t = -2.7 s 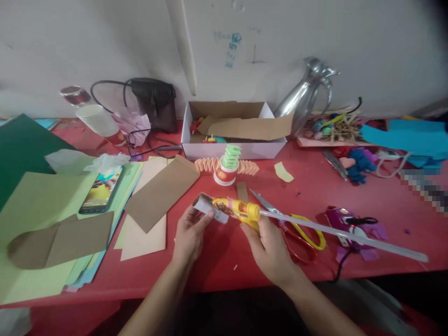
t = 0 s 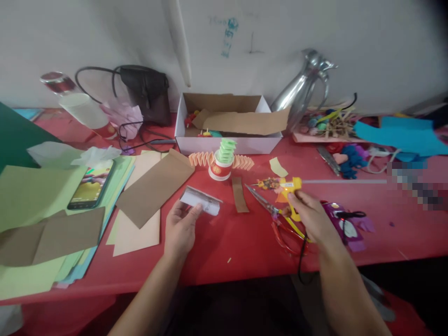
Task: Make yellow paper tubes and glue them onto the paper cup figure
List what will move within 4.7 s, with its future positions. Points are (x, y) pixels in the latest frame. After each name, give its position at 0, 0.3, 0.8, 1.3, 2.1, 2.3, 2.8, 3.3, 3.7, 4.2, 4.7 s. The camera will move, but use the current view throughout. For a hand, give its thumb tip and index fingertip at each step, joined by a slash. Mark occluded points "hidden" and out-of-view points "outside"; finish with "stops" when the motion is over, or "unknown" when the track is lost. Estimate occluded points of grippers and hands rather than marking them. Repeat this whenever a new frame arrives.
white cardboard tube: (201, 202) (208, 206) (218, 211) (219, 212) (221, 219) (220, 222) (215, 225) (217, 234) (220, 237) (219, 236) (226, 242)
left hand: (200, 204)/(195, 197) (206, 207)/(200, 199) (217, 212)/(210, 204) (220, 213)/(211, 207) (222, 220)/(214, 212) (222, 221)/(214, 212) (230, 226)/(222, 220) (246, 240)/(238, 237) (249, 242)/(245, 239) (231, 229)/(227, 239) (231, 240)/(224, 248)
right hand: (285, 195)/(285, 204) (280, 194)/(283, 189) (239, 220)/(241, 214) (238, 225)/(238, 217) (241, 229)/(242, 224) (241, 232)/(253, 226) (235, 232)/(231, 223) (230, 236)/(223, 231) (230, 236)/(223, 231) (243, 233)/(237, 226) (234, 232)/(231, 242)

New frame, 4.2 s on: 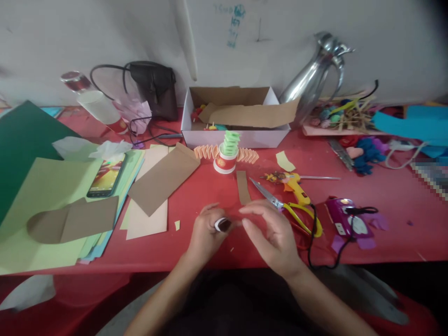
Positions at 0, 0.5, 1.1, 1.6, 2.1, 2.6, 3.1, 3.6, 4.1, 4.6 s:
white cardboard tube: (222, 225) (228, 230) (226, 231) (216, 226) (226, 226) (207, 212) (213, 216) stops
left hand: (234, 219)/(229, 228) (233, 229)/(227, 236) (230, 228)/(227, 232) (224, 220)/(222, 223) (225, 221)/(223, 225) (202, 191)/(204, 198) (208, 195)/(209, 200) (208, 195)/(211, 203) (214, 196)/(221, 201) (211, 194)/(214, 206)
right hand: (244, 222)/(238, 215) (235, 221)/(233, 230) (240, 224)/(237, 233) (233, 216)/(230, 214) (236, 221)/(228, 211) (227, 227)/(225, 212) (227, 218)/(214, 210) (233, 218)/(213, 209) (234, 226)/(219, 213) (230, 221)/(213, 211)

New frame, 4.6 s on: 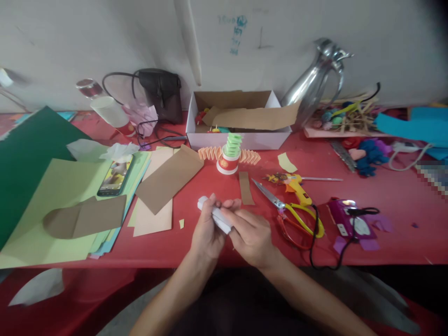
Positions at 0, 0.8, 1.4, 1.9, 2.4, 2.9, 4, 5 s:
white cardboard tube: (216, 216) (209, 209) (218, 215) (223, 206) (222, 199) (219, 200) (219, 204) (219, 206)
left hand: (214, 193)/(217, 205) (230, 204)/(224, 206) (234, 215)/(227, 218) (223, 219)/(218, 204) (211, 206)/(206, 193) (208, 206)/(204, 195) (210, 209)/(211, 197) (210, 213)/(211, 198)
right hand: (232, 219)/(216, 209) (236, 218)/(223, 210) (220, 220)/(219, 207) (234, 206)/(237, 194) (236, 200)/(239, 195) (231, 204)/(234, 193) (231, 207)/(223, 199) (224, 207)/(221, 198)

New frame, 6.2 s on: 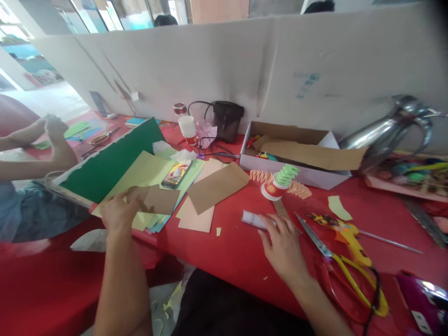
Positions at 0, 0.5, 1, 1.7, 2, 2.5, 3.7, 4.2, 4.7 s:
yellow paper sheet: hidden hidden hidden hidden (171, 206) (168, 205) (164, 207) (67, 93) (181, 213)
brown cardboard piece with rounded end: (153, 199) (146, 202) (155, 203) (222, 167) stops
left hand: (138, 196)/(129, 194) (137, 204)/(119, 197) (139, 206)/(131, 203) (151, 230)/(156, 228) (144, 224)/(147, 223) (140, 218)/(144, 217) (154, 204)/(150, 207) (153, 207)/(153, 206) (149, 242)/(159, 230)
right hand: (263, 230)/(260, 216) (207, 226)/(208, 232) (171, 216)/(180, 210) (195, 201)/(194, 200) (162, 225)/(165, 225) (159, 216)/(160, 218) (178, 199)/(166, 202) (173, 67)/(184, 51) (239, 267)/(228, 268)

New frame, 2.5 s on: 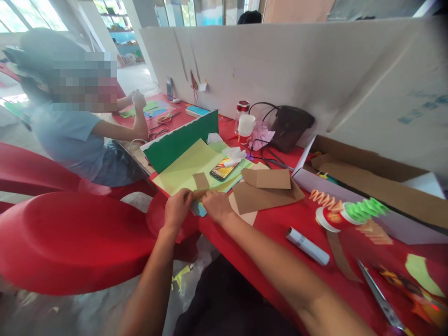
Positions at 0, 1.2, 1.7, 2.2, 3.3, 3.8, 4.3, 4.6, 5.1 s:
white cardboard tube: (308, 246) (308, 246) (308, 246) (308, 246) (282, 260) (282, 283) (288, 274) (286, 271) (288, 275)
yellow paper sheet: (210, 190) (212, 192) (232, 75) (239, 205) (265, 219) stops
left hand: (191, 194)/(192, 195) (203, 186)/(198, 187) (202, 188)/(200, 187) (209, 220)/(214, 212) (262, 247)/(259, 226) (272, 279)/(268, 263) (260, 276)/(258, 249) (259, 275)/(278, 267) (258, 276)/(278, 272)
right hand: (207, 199)/(206, 201) (234, 190)/(222, 189) unknown

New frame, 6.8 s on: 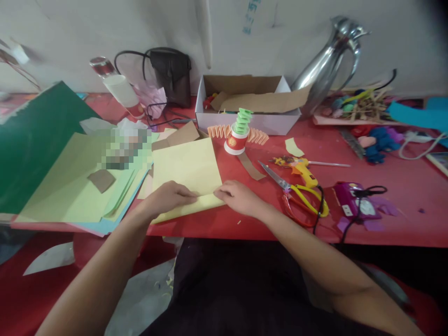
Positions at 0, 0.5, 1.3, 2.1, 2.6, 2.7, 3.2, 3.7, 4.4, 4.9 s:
yellow hot glue gun: (302, 169) (302, 169) (302, 169) (302, 169) (302, 169) (302, 169) (301, 164) (314, 160) (235, 198) (243, 204)
white cardboard tube: hidden hidden hidden (212, 205) (211, 201) (212, 204) (211, 203) (193, 199) (165, 194) (180, 191)
left hand: (197, 200)/(199, 200) (195, 195)/(197, 195) (197, 191)/(193, 198) (199, 214)/(202, 204) (194, 212)/(206, 197) (195, 214)/(207, 197) (200, 215)/(207, 196) unknown
right hand: (215, 193)/(214, 197) (213, 186)/(217, 192) (213, 181)/(216, 189) (220, 210)/(219, 204) (221, 211)/(214, 200) (221, 217)/(218, 201) (302, 172)/(305, 165) (304, 176)/(311, 166) (238, 210)/(236, 198) (244, 214)/(244, 209)

